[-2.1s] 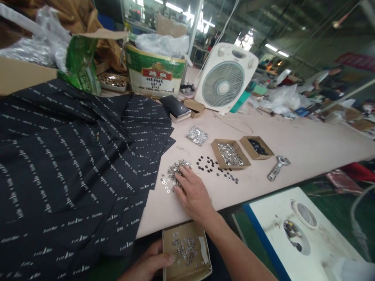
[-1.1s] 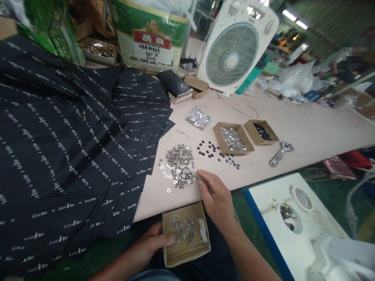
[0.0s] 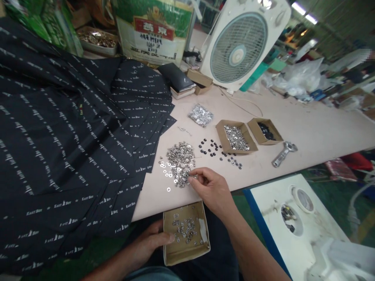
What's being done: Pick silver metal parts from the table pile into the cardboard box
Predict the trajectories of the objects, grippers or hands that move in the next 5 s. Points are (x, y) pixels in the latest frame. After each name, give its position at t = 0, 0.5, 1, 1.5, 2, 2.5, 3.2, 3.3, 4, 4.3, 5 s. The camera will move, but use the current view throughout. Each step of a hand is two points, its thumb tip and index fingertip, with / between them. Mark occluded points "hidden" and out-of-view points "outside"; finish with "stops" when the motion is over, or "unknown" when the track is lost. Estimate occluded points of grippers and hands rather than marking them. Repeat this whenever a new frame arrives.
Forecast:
handful of silver metal parts: (191, 176) (186, 174) (203, 174) (195, 179) (196, 176) (215, 179) (211, 183) (211, 183) (206, 182) (204, 182) hidden
right hand: (191, 178)/(190, 176) (186, 177)/(184, 178) (204, 170)/(203, 173) (198, 182)/(195, 180) (198, 180)/(196, 179) (215, 174)/(210, 177) (213, 177)/(210, 178) (204, 179)/(203, 182) (201, 182)/(201, 185) (209, 179)/(207, 180) (205, 173)/(205, 180)

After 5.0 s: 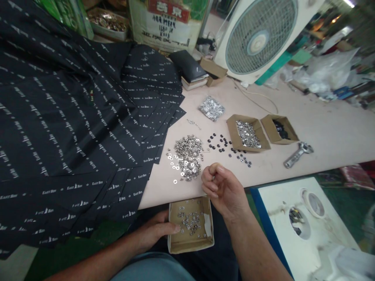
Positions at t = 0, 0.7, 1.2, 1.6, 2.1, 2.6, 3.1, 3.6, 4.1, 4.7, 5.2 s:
handful of silver metal parts: hidden hidden (201, 184) (203, 184) (206, 185) (196, 183) (188, 182) (189, 187) hidden hidden (212, 181)
right hand: (215, 168)/(215, 175) (186, 182)/(183, 181) (203, 182)/(204, 181) (178, 184)/(174, 185) (207, 182)/(207, 179) (188, 187)/(182, 183) (191, 186)/(186, 179) (193, 191)/(189, 189) (190, 187)/(187, 187) (186, 186)/(184, 187) (214, 176)/(212, 178)

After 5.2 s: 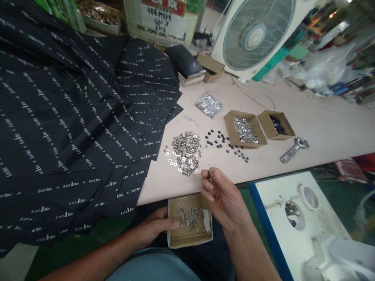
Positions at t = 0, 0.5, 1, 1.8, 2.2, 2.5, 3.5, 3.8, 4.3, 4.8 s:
handful of silver metal parts: (210, 176) (187, 176) (190, 175) (190, 176) (191, 174) (209, 177) (206, 177) (188, 172) (207, 171) (194, 170)
right hand: (212, 171)/(210, 174) (189, 180)/(184, 173) (192, 180)/(187, 173) (189, 178)/(186, 175) (191, 176)/(190, 180) (213, 173)/(207, 173) (207, 170)/(202, 171) (186, 173)/(182, 172) (206, 168)/(207, 168) (190, 172)/(188, 174)

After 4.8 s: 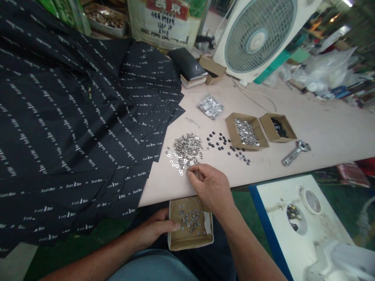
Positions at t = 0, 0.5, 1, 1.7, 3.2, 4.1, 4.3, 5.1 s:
handful of silver metal parts: (195, 172) (203, 175) (189, 174) (207, 174) hidden hidden hidden hidden
right hand: (191, 174)/(189, 176) (200, 167)/(201, 171) (183, 173)/(184, 177) (212, 167)/(209, 168) unknown

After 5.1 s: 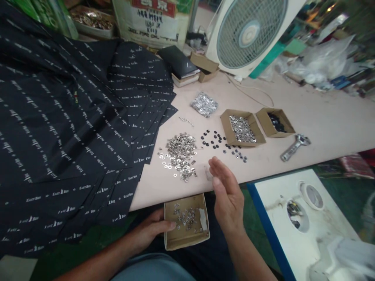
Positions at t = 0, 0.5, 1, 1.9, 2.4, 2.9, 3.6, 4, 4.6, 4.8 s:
handful of silver metal parts: hidden hidden (197, 177) (213, 167) (192, 172) (212, 165) hidden hidden (193, 175) (193, 170)
right hand: (215, 179)/(217, 160) (210, 181)/(207, 177) (197, 178)/(197, 177) (215, 167)/(215, 164) (196, 175)/(189, 174) (215, 166)/(213, 165) (206, 166)/(206, 169) (202, 170)/(202, 170) (195, 176)/(193, 177) (207, 169)/(207, 171)

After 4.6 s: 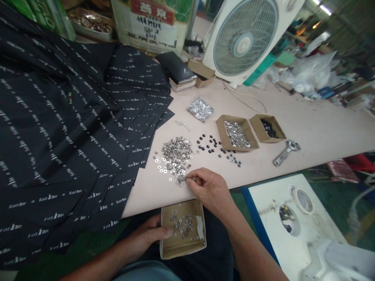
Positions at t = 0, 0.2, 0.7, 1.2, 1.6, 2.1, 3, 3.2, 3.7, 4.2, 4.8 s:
handful of silver metal parts: (187, 179) (188, 174) (191, 163) (193, 168) (216, 166) (215, 168) (189, 173) (185, 174) (188, 177) (180, 182) (188, 178)
right hand: (190, 181)/(188, 181) (202, 173)/(202, 175) (190, 168)/(190, 166) (195, 169)/(194, 173) (218, 164)/(217, 166) (221, 166)/(220, 167) (199, 173)/(195, 173) (189, 178)/(184, 176) (191, 181)/(187, 178) (182, 184)/(181, 183) (194, 183)/(186, 179)

